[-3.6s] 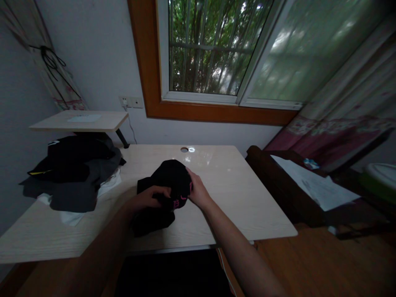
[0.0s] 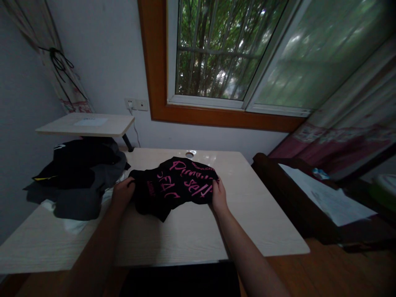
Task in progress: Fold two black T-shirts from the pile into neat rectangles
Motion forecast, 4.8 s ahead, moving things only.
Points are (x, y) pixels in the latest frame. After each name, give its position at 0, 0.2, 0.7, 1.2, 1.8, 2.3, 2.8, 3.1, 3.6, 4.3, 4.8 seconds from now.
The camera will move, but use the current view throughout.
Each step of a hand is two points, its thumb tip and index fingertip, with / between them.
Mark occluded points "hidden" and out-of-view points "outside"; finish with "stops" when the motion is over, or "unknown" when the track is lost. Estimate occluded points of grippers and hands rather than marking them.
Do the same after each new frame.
black T-shirt with pink lettering: (174, 184) (174, 184) (173, 184) (173, 184) (169, 185) (166, 185) (173, 185) (176, 182) (180, 183) (179, 196) (184, 196)
left hand: (133, 183)/(136, 182) (132, 183)/(136, 182) (133, 183)/(137, 181) (132, 184)/(136, 182) (132, 186)/(136, 183) (132, 187)/(136, 184) (130, 186)/(133, 181) (130, 181)/(129, 177) (137, 191)/(139, 188) (151, 228)/(156, 231) (161, 187)/(160, 173)
right hand: (214, 180)/(211, 172) (213, 180)/(211, 173) (212, 179)/(208, 175) (211, 179)/(207, 176) (200, 184)/(198, 176) (201, 184)/(199, 175) (218, 177)/(216, 173) (222, 164)/(222, 158) (210, 177)/(218, 169) (209, 194)/(210, 178) (222, 186)/(219, 174)

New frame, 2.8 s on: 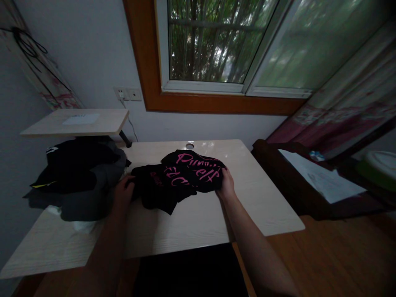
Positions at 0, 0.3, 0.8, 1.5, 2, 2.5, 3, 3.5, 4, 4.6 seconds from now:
black T-shirt with pink lettering: (176, 179) (180, 176) (183, 176) (183, 190) (189, 189) (189, 187) (186, 197) (183, 198) (176, 188) (175, 197)
left hand: (133, 183)/(136, 178) (133, 178)/(131, 174) (141, 187)/(143, 184) (160, 221)/(164, 223) (165, 181)/(162, 167) (138, 191)/(140, 175) (143, 188)/(144, 186) (167, 179)/(166, 167) (139, 169)/(135, 154) (141, 197)/(142, 186)
right hand: (221, 168)/(218, 164) (225, 155)/(224, 148) (212, 169)/(220, 159) (212, 185)/(212, 169) (225, 176)/(222, 165) (237, 159)/(234, 152) (228, 169)/(223, 173) (208, 175)/(204, 161) (216, 176)/(205, 168) (214, 187)/(207, 182)

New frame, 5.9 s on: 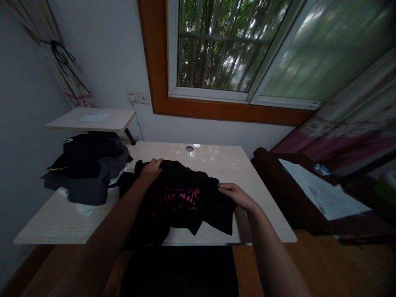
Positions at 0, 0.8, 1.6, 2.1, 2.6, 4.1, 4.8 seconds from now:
black T-shirt with pink lettering: (173, 200) (173, 182) (173, 188) (176, 186) (180, 178) (178, 176) (176, 170)
left hand: (161, 169)/(163, 161) (155, 153)/(150, 143) (148, 197)/(147, 187) (155, 183)/(152, 174) (160, 170)/(158, 162) (150, 174)/(150, 167) (151, 167)/(155, 161)
right hand: (219, 191)/(216, 191) (225, 152)/(225, 144) (211, 191)/(206, 184) (217, 183)/(212, 174) (218, 174)/(214, 166) (211, 179)/(209, 171) (207, 170)/(206, 163)

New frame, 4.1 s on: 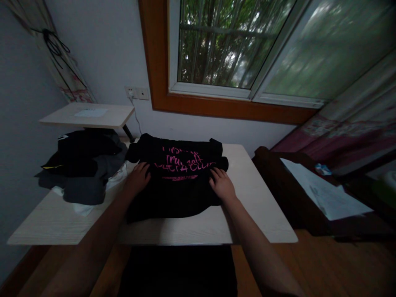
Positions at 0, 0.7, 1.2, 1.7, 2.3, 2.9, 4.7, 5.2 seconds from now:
black T-shirt with pink lettering: (178, 175) (176, 169) (177, 169) (179, 171) (181, 178) (182, 184) (180, 195) (179, 198)
left hand: (149, 173)/(150, 165) (151, 166)/(154, 159) (140, 180)/(141, 171) (134, 181)/(135, 173) (128, 185)/(128, 177) (119, 213)/(130, 203) (134, 183)/(134, 171) (127, 192)/(132, 177)
right hand: (211, 178)/(210, 170) (208, 169)/(207, 162) (215, 181)/(215, 178) unknown

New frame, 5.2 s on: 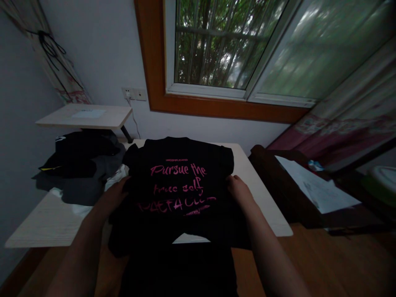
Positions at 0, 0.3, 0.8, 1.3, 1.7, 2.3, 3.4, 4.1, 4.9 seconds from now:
black T-shirt with pink lettering: (178, 196) (180, 200) (180, 200) (180, 201) (180, 201) (179, 200) (180, 200) (180, 200) (185, 205)
left hand: (126, 193)/(131, 177) (120, 202)/(126, 186) (155, 188)/(157, 182) (148, 197)/(148, 200) (146, 200)/(143, 207) (155, 178)/(156, 171) (153, 176)/(154, 170) (131, 187)/(127, 178) (131, 203)/(133, 197)
right hand: (232, 186)/(226, 181) (237, 196)/(229, 192) (209, 185)/(207, 181) (213, 194)/(216, 195) (216, 195)/(220, 200) (212, 174)/(211, 170) (223, 171)/(224, 171) (227, 182)/(232, 178) (239, 191)/(234, 185)

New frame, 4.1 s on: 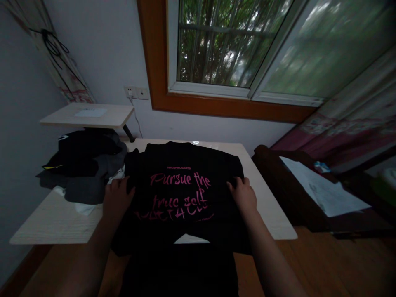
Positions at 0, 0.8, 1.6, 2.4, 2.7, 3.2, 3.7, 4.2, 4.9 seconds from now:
black T-shirt with pink lettering: (181, 200) (186, 205) (189, 205) (188, 202) stops
left hand: (133, 187)/(128, 177) (132, 203)/(135, 196) (146, 167)/(147, 158) (137, 154)/(139, 152) (149, 159)/(151, 156) (170, 180)/(174, 171) (175, 190)/(182, 185) stops
right hand: (229, 182)/(234, 178) (242, 191)/(236, 185) (212, 168)/(210, 165) (209, 160)/(208, 154) (223, 169)/(222, 163) (247, 179)/(250, 174) (261, 162)/(261, 163) (214, 185)/(210, 181) (246, 192)/(245, 189)

